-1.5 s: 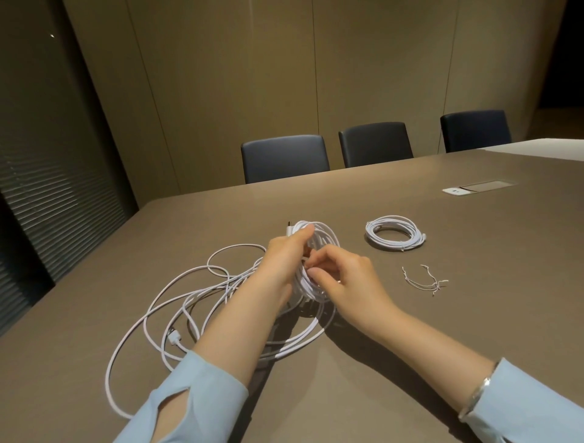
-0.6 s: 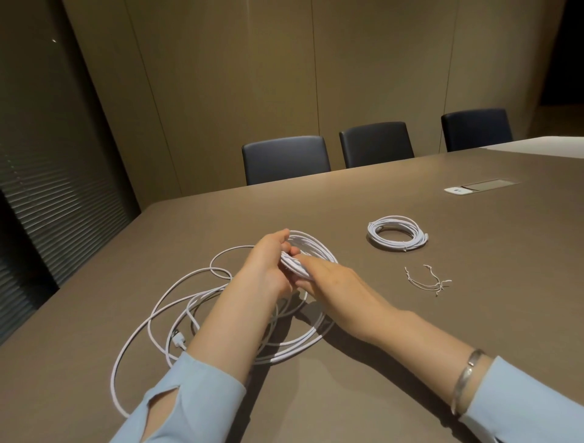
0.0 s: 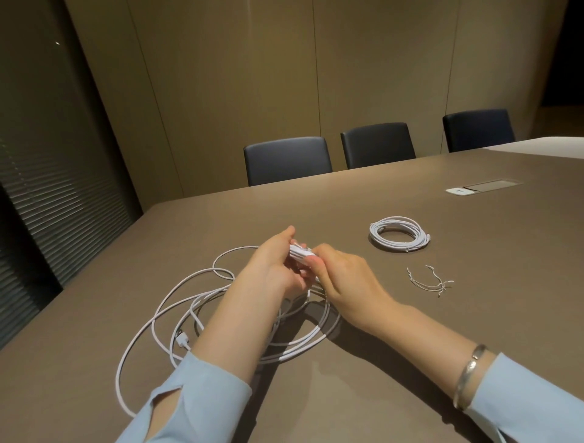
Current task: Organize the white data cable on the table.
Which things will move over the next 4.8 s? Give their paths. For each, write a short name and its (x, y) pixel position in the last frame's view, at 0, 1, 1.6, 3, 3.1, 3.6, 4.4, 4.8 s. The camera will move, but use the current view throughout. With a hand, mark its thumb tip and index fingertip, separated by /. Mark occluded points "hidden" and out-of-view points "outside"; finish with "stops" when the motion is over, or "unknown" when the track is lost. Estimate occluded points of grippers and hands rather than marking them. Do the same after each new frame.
coiled white data cable: (303, 256) (284, 279) (261, 301) (258, 294) (259, 294) (251, 289) (265, 316) (270, 309)
left hand: (300, 228)/(302, 242) (284, 272)/(275, 268) (267, 278)/(261, 274) (249, 266)/(258, 266) (251, 254)/(258, 261) (255, 251)/(255, 249) (275, 260)/(281, 253) (279, 274)/(271, 244)
right hand: (307, 255)/(311, 266) (291, 235)/(284, 264) (260, 261)/(271, 289) (250, 276)/(270, 284) (257, 270)/(277, 282) (250, 273)/(276, 284) (281, 242)/(270, 281) (287, 239)/(280, 278)

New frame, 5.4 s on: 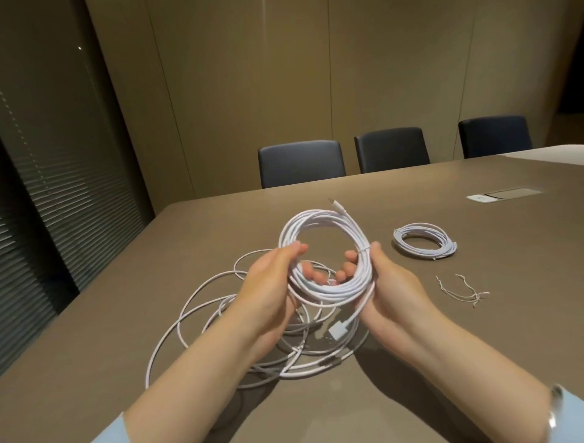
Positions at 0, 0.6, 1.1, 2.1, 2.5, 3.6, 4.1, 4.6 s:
coiled white data cable: (326, 258) (357, 290) (367, 305) (378, 305) (368, 302) (384, 291) (387, 303) (374, 314)
white twist tie: (461, 294) (461, 294) (455, 288) (429, 240) (381, 289) (374, 250) (385, 255) (391, 263)
left hand: (303, 245)/(313, 249) (355, 267)/(351, 273) (366, 274)/(362, 282) (371, 274)/(371, 283) (363, 276)/(363, 283) (372, 253)/(356, 246) (380, 264)/(390, 262) (399, 277)/(395, 281)
right hand: (370, 238)/(342, 254) (367, 250)/(373, 269) (446, 271)/(449, 279) (422, 231)/(422, 235) (379, 282)/(383, 280) (381, 254)/(381, 256) (382, 252)/(380, 249) (383, 263)/(382, 255)

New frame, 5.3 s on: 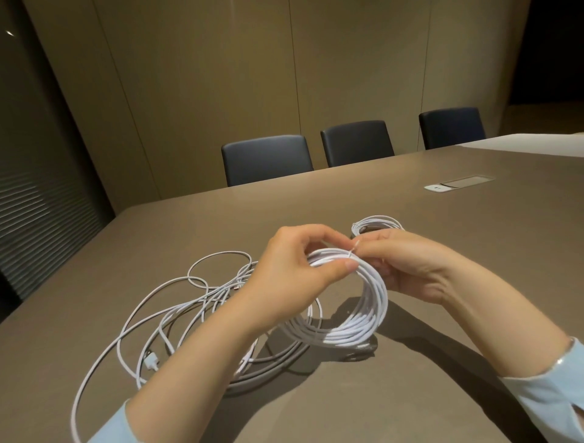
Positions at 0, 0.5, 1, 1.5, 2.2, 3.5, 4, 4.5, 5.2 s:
coiled white data cable: (336, 299) (325, 288) (317, 294) (315, 282) (311, 244) (356, 249) (346, 225) (347, 235) (314, 277)
white twist tie: (352, 249) (329, 240) (315, 249) (316, 242) (284, 219) (345, 219) (336, 191) (345, 212) (300, 269)
left hand: (358, 263)/(356, 250) (336, 246)/(334, 250) (316, 236)/(325, 250) (311, 242)/(320, 245) (288, 217)/(299, 225) (339, 231)/(339, 242) (323, 208)/(328, 205) (311, 224)/(317, 216) (298, 276)/(306, 253)
right hand: (343, 257)/(351, 265) (335, 241)/(325, 234) (333, 248)/(310, 236) (323, 241)/(313, 232) (372, 198)/(377, 199) (385, 215)/(370, 228) (376, 227)/(367, 213) (346, 233)/(339, 231) (305, 276)/(344, 286)

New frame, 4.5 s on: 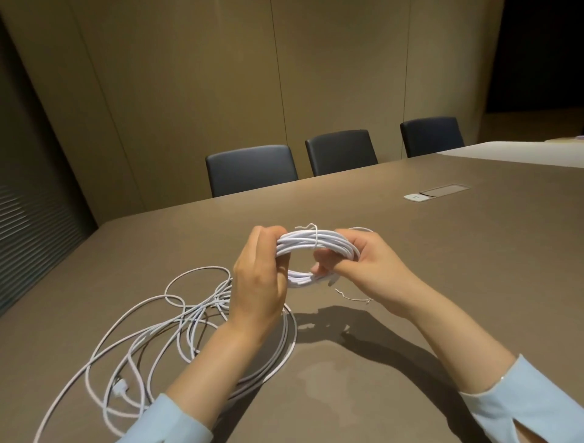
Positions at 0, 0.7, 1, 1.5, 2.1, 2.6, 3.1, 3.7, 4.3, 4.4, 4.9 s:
coiled white data cable: (315, 256) (276, 302) (256, 329) (232, 370) (247, 354) (243, 372) (232, 396) (250, 354) (247, 357) (245, 364) (223, 415)
white twist tie: (313, 233) (263, 294) (244, 326) (224, 366) (245, 327) (244, 325) (249, 328) (250, 333) (253, 330) (252, 335) (245, 343)
left hand: (280, 245)/(286, 237) (260, 303)/(271, 277) (240, 319)/(258, 305) (218, 360)/(233, 353) (234, 335)/(247, 323) (236, 329)/(251, 323) (241, 329)/(246, 329) (242, 330)/(251, 329) (234, 341)/(253, 336) (233, 347)/(253, 338) (244, 362)/(256, 350)
right hand: (314, 253)/(307, 252) (268, 302)/(306, 311) (244, 338)/(277, 334) (223, 369)/(271, 358) (237, 332)/(297, 349) (241, 334)/(287, 358) (245, 328)/(299, 358) (242, 332)/(299, 348) (240, 337)/(288, 354) (234, 348)/(289, 360) (224, 384)/(290, 387)

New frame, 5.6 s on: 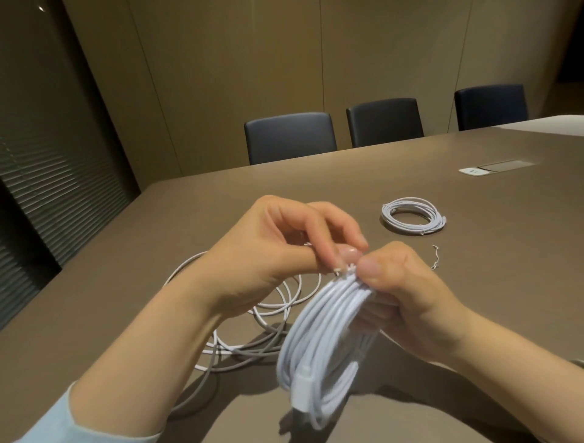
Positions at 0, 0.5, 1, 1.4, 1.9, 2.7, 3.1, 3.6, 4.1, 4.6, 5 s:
coiled white data cable: (328, 345) (348, 276) (355, 279) (358, 272) (351, 262) (406, 210) (413, 199) (414, 205) stops
loose tangled white data cable: (255, 324) (255, 324) (255, 324) (255, 324) (255, 324) (255, 324) (255, 324) (255, 324) (255, 324) (255, 324) (196, 334)
white twist tie: (347, 270) (344, 259) (353, 264) (353, 247) (355, 218) hidden hidden hidden hidden hidden hidden
left hand: (357, 272)/(349, 277) (339, 250)/(352, 248) (355, 282)/(366, 258) (359, 262)/(369, 247) (342, 254)/(339, 257) (384, 208)/(380, 214) (397, 200)/(387, 205) (402, 203)/(399, 218) (351, 200)/(345, 204) (206, 275)/(210, 278) (197, 412)/(186, 391)
right hand: (348, 282)/(402, 306) (351, 254)/(397, 291) (356, 254)/(392, 289) (358, 243)/(408, 279) (370, 204)/(389, 254) (429, 213)/(426, 208) (430, 201)/(441, 200) (448, 208)/(438, 218) (443, 195)/(440, 191) (288, 234)/(284, 233) (218, 350)/(218, 350)

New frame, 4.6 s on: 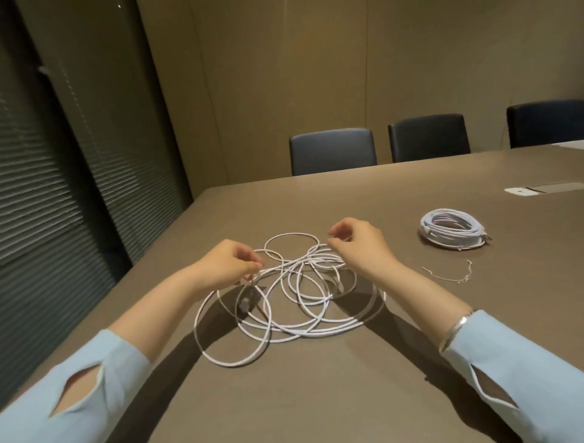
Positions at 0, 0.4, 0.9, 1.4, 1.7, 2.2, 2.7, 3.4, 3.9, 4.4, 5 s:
loose tangled white data cable: (292, 290) (304, 278) (306, 279) (303, 282) (295, 279) (292, 280) (295, 281) (294, 273) (305, 271) (297, 271) (293, 272)
left hand: (261, 266)/(263, 270) (255, 367)/(246, 352) (190, 312)/(199, 312) (187, 295)/(197, 284) (291, 342)/(292, 323) (233, 296)/(235, 302) (216, 321)/(221, 317) (309, 311)/(304, 321) (234, 237)/(238, 252) (163, 213)/(176, 219) (253, 246)/(263, 238)
right hand: (330, 238)/(326, 237) (269, 327)/(269, 327) (303, 321)/(300, 322) (317, 347)/(322, 324) (297, 291)/(301, 289) (293, 314)/(308, 312) (331, 316)/(327, 309) (335, 281)/(334, 282) (346, 278)/(336, 262) (299, 283)/(299, 291) (277, 298)/(273, 292)

